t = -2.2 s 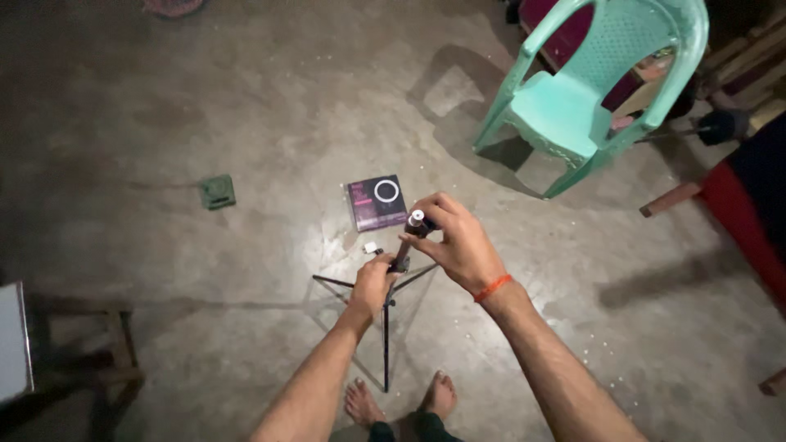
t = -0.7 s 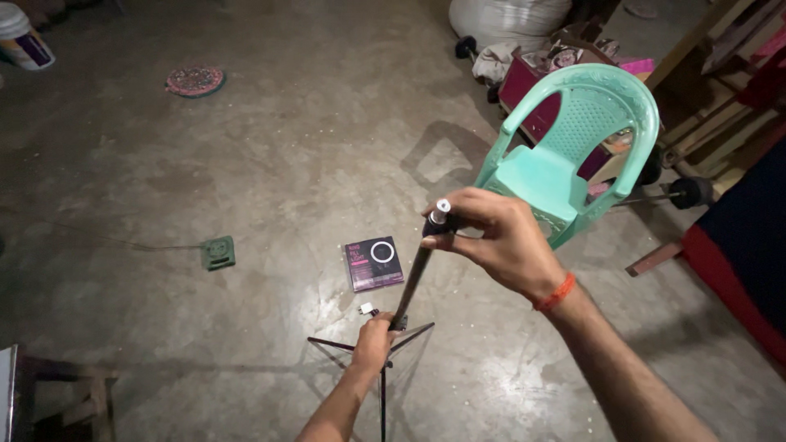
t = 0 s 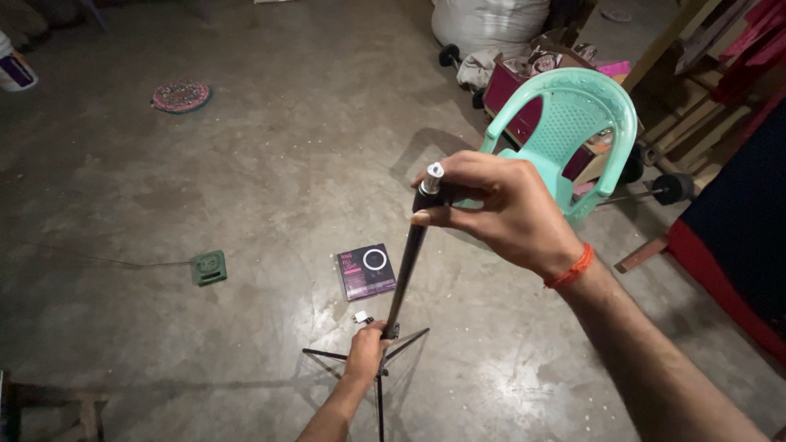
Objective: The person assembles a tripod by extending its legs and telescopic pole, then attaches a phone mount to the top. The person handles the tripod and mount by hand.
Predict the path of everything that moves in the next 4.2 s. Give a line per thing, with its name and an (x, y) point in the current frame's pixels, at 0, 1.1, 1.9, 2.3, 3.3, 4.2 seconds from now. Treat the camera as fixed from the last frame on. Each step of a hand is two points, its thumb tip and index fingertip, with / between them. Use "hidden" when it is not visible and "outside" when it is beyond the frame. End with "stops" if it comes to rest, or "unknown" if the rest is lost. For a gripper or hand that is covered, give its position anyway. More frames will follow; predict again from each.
black telescopic tripod stand: (395, 309) (396, 307) (398, 299) (398, 293) (397, 300) (396, 300)
right hand: (424, 222)/(419, 186) (440, 187)/(432, 145) (422, 223)/(423, 190) (413, 244)/(417, 221) (414, 250)/(434, 237) (409, 252)/(421, 238)

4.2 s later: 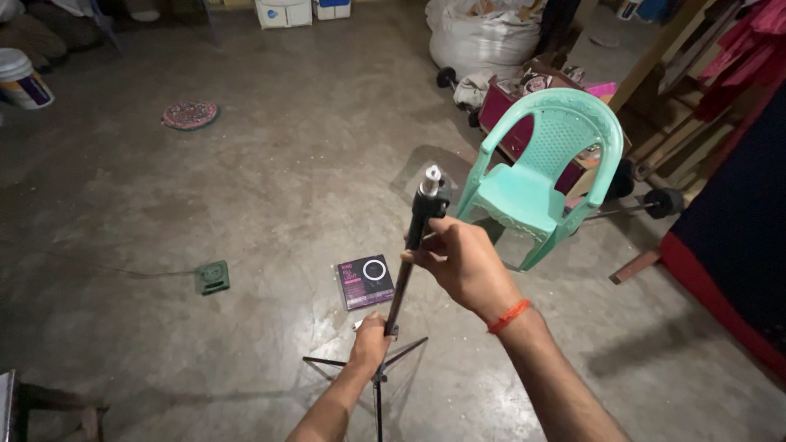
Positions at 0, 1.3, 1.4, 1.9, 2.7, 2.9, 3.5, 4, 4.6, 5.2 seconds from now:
black telescopic tripod stand: (397, 307) (396, 322) (394, 323) (385, 327) (379, 325) stops
right hand: (410, 255)/(421, 242) (413, 312)/(411, 299) (411, 319)/(406, 308) (394, 330)/(386, 325) (389, 324)/(385, 333) (392, 326)/(384, 333) (383, 329)/(391, 340) (393, 330)/(384, 331) (383, 331)/(386, 333) (383, 331)/(386, 334)

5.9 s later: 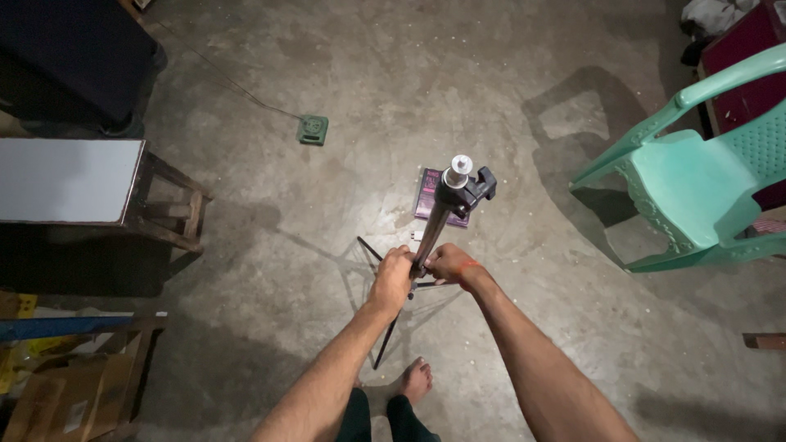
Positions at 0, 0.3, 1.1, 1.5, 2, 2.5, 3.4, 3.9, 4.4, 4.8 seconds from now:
black telescopic tripod stand: (422, 253) (424, 254) (424, 251) (423, 254) (429, 250) (422, 264) (395, 270) (397, 275) (413, 295) (419, 297)
left hand: (414, 272)/(420, 265) (410, 270)/(417, 267) (420, 271)/(419, 264) (423, 270)/(423, 257) (433, 251)/(438, 236) (450, 223)/(455, 196) (447, 199)/(442, 183) (456, 198)/(452, 184) (464, 204)/(461, 190) (466, 202)/(465, 184)
right hand: (426, 262)/(427, 270) (426, 263)/(430, 272) (429, 263)/(430, 269) (429, 249)/(426, 248) (446, 204)/(437, 202) (501, 168)/(471, 181) (469, 165)/(487, 204) (484, 177)/(475, 187) (487, 193)/(474, 178) (488, 195)/(478, 186)

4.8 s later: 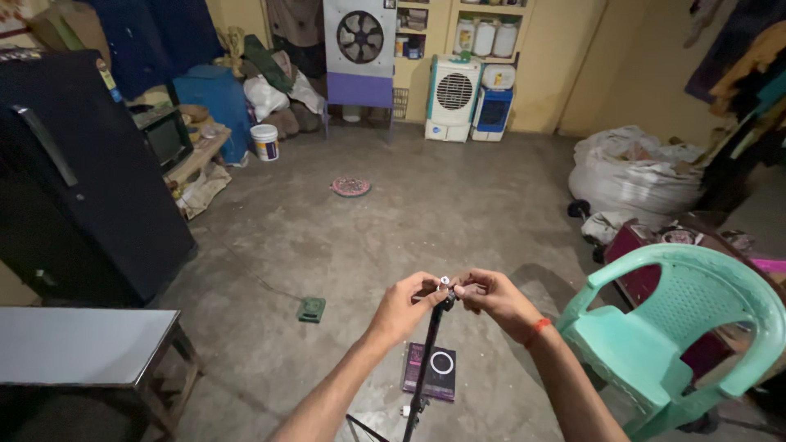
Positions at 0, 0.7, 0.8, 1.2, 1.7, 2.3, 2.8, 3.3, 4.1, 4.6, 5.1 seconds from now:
black telescopic tripod stand: (422, 371) (420, 378) stops
left hand: (443, 293)/(442, 286) (432, 291)/(431, 286) (431, 292)/(430, 287) (435, 293)/(435, 286) (436, 293)/(436, 286) (435, 292)/(437, 283) (439, 295)/(441, 282) (439, 296)/(439, 284) (443, 297)/(442, 284) (438, 302)/(441, 288) (439, 308)/(446, 294)
right hand: (456, 290)/(450, 291) (452, 291)/(443, 280) (451, 293)/(441, 283) (455, 293)/(448, 286) (451, 286)/(451, 282) (465, 292)/(458, 287) (460, 285)/(450, 283) (462, 285)/(454, 287) (471, 292)/(457, 292) (439, 299)/(443, 286) (445, 290)/(447, 281)

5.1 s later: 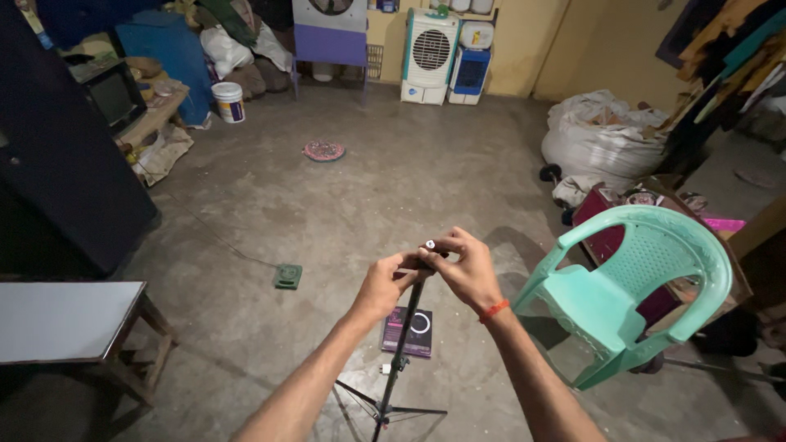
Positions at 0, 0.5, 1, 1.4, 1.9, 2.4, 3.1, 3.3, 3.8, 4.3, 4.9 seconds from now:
black telescopic tripod stand: (402, 344) (403, 337) (404, 333) (406, 327) (410, 312) (413, 304) (429, 261) (427, 261) (433, 243) stops
left hand: (420, 271)/(427, 257) (430, 278)/(430, 265) (430, 279)/(430, 266) (427, 278)/(428, 266) (427, 282)/(429, 268) (428, 282)/(430, 271) (431, 278)/(434, 266) (430, 276)/(431, 265) (428, 279)/(430, 268) (427, 277)/(429, 266) (427, 280)/(426, 274)
right hand: (426, 253)/(428, 244) (437, 231)/(441, 228) (429, 232)/(435, 222) (429, 234)/(435, 229) (438, 199)/(445, 193) (429, 225)/(437, 218) (430, 223)/(436, 215) (429, 226)/(437, 221) (434, 207)/(439, 202) (423, 242)/(426, 234) (424, 240)/(429, 232)

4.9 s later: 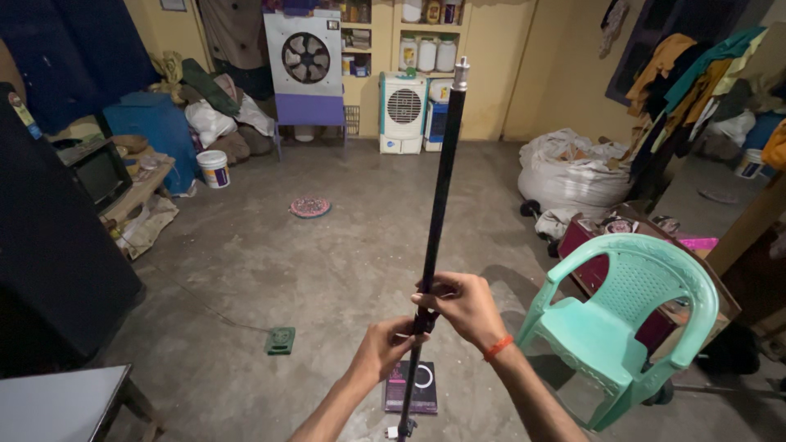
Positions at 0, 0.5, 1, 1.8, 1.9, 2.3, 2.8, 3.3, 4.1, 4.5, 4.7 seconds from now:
black telescopic tripod stand: (425, 295) (425, 295) (425, 305) (429, 297) (427, 297) (420, 291) (416, 315) stops
left hand: (425, 336)/(422, 330) (424, 335)/(424, 324) (423, 336)/(426, 322) (428, 334)/(426, 323) (426, 331)/(429, 318) (424, 313)/(421, 296) (428, 315)/(420, 308) stops
right hand: (418, 297)/(422, 288) (417, 299)/(423, 292) (416, 313)/(422, 305) (419, 298)/(424, 295) (421, 299)/(427, 296) (432, 307)/(423, 302) (432, 312)/(428, 320) (433, 305)/(427, 316) stops

